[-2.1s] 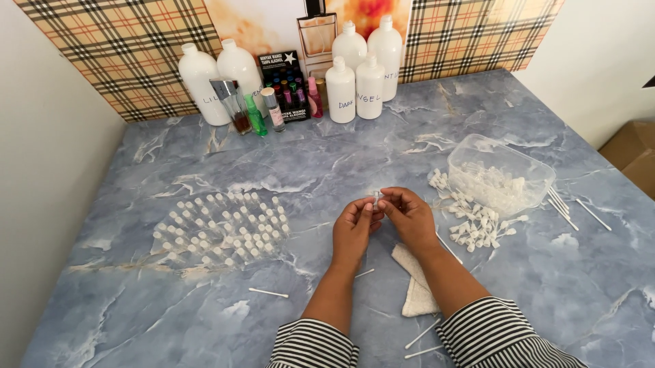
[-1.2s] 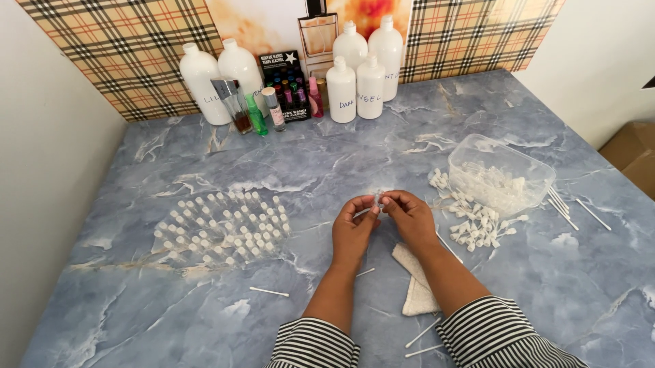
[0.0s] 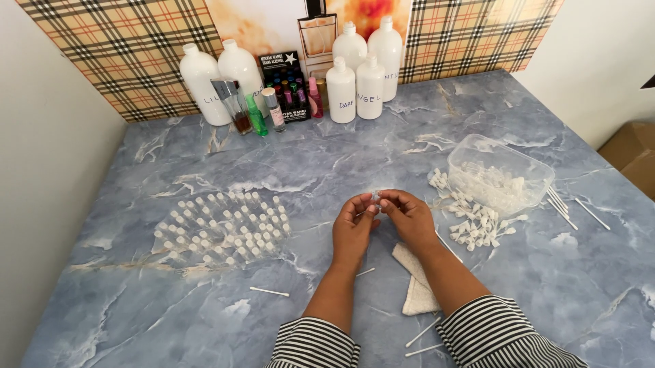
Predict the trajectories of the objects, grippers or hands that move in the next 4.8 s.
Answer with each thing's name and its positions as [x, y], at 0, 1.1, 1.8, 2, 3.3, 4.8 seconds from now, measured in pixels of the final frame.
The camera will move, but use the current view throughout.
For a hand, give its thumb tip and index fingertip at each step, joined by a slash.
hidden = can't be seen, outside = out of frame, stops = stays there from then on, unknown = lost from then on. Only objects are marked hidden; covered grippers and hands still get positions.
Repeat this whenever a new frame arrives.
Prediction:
cream cloth: [416, 283] [416, 283] [416, 283] [416, 283] [406, 260] [380, 237]
small clear plastic cap: [375, 199] [374, 199] [377, 194] [404, 196] hidden hidden
white spray pump with thin tube: [366, 210] [366, 209] [362, 209] [365, 218] [364, 220] [357, 221]
left hand: [372, 207]/[370, 195] [376, 208]/[370, 195] [373, 210]/[364, 195] [374, 218]/[365, 205] [373, 221]/[368, 207] [369, 218]/[361, 203]
right hand: [380, 200]/[379, 192] [378, 203]/[378, 194] [387, 196]/[386, 187] [407, 203]/[405, 195] [401, 218]/[400, 212] [390, 216]/[390, 208]

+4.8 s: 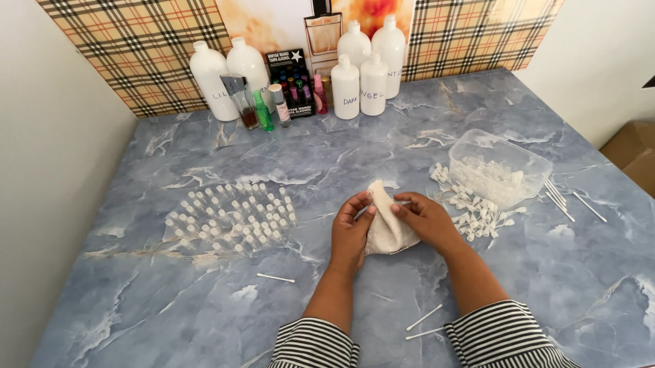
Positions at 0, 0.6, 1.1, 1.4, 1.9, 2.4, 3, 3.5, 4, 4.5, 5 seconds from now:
left hand: [375, 208]/[367, 193] [383, 209]/[375, 193] [384, 208]/[376, 193] [384, 209]/[375, 193] [389, 211]/[381, 196] [380, 210]/[373, 191] [381, 209]/[376, 196] [379, 207]/[377, 203] stops

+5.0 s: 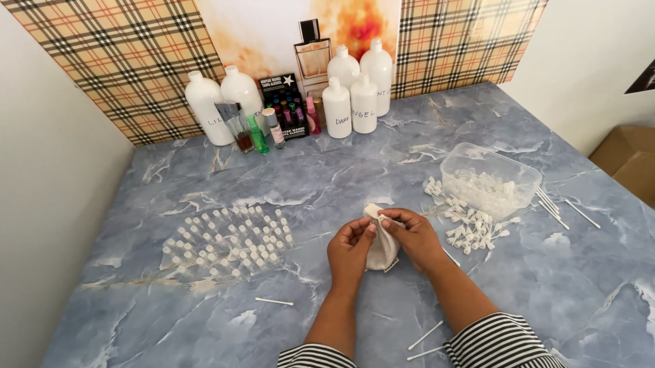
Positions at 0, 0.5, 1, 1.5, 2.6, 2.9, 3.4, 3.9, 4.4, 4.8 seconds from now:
cream cloth: [382, 242] [384, 240] [387, 240] [385, 240] [393, 249] [397, 249] [395, 252] [397, 254] [405, 251] [404, 255]
white cotton swab: [450, 257] [450, 257] [450, 257] [450, 257] [450, 257] [450, 257] [450, 257] [450, 257] [443, 246] [438, 239]
right hand: [379, 222]/[379, 211] [380, 222]/[379, 211] [380, 222]/[379, 212] [383, 220]/[380, 212] [379, 224]/[379, 214] [383, 224]/[384, 214] [379, 224]/[380, 214] [378, 225]/[379, 216] [404, 223]/[403, 221] [449, 247]/[451, 247]

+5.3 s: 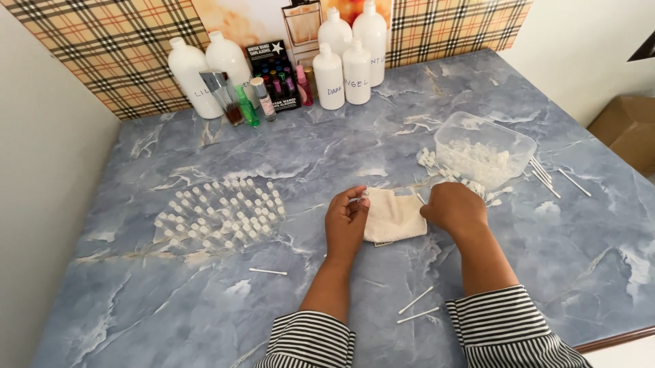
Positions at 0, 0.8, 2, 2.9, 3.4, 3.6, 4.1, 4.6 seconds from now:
white cotton swab: [422, 200] [386, 204] [381, 199] stops
left hand: [365, 202]/[364, 188] [373, 210]/[376, 198] [368, 203]/[362, 189] stops
right hand: [430, 212]/[437, 215] [390, 208]/[392, 208] [384, 197]/[381, 195] stops

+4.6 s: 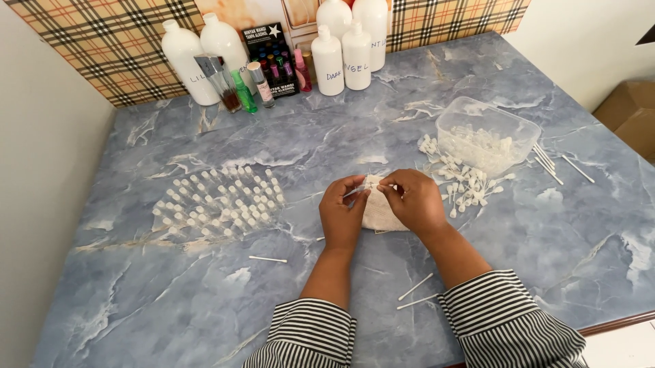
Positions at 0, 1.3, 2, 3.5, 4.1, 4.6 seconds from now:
white cotton swab: [382, 186] [387, 184] [379, 210] [383, 220] stops
left hand: [369, 191]/[362, 178] [368, 191]/[362, 178] [362, 186]/[355, 175] [361, 198]/[355, 176] [370, 180]/[373, 169] [433, 190]/[436, 179]
right hand: [383, 184]/[381, 183] [388, 184]/[388, 183] [391, 209]/[389, 208] [372, 206]/[367, 197] [438, 163]/[436, 158] [448, 174]/[444, 171]

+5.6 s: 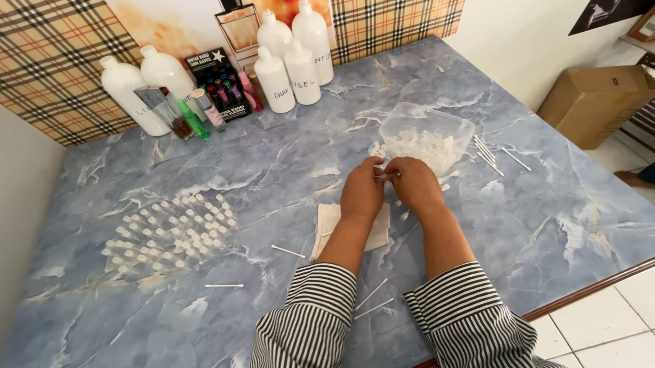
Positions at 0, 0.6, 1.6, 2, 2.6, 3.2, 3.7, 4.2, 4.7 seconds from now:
cream cloth: [350, 229] [350, 229] [350, 229] [350, 229] [350, 229] [343, 235] [345, 234] [337, 240] [332, 240]
white spray pump with thin tube: [382, 176] [309, 224] [292, 215] [299, 217] [267, 217] [298, 213] [317, 228] stops
white cotton swab: [333, 230] [333, 230] [333, 214] [314, 217] [310, 223] [314, 242] hidden hidden hidden
left hand: [384, 178]/[382, 164] [315, 220]/[312, 205] [298, 218]/[298, 208] [305, 219]/[305, 209] [273, 214]/[273, 209] [303, 217]/[303, 210] [319, 230]/[319, 221] stops
right hand: [392, 177]/[388, 174] [336, 214]/[330, 206] [335, 215]/[333, 212] [322, 215]/[322, 215] [319, 224]/[318, 220] [339, 225]/[338, 218] [343, 216]/[341, 213] [338, 223]/[332, 220] [334, 221]/[328, 219]

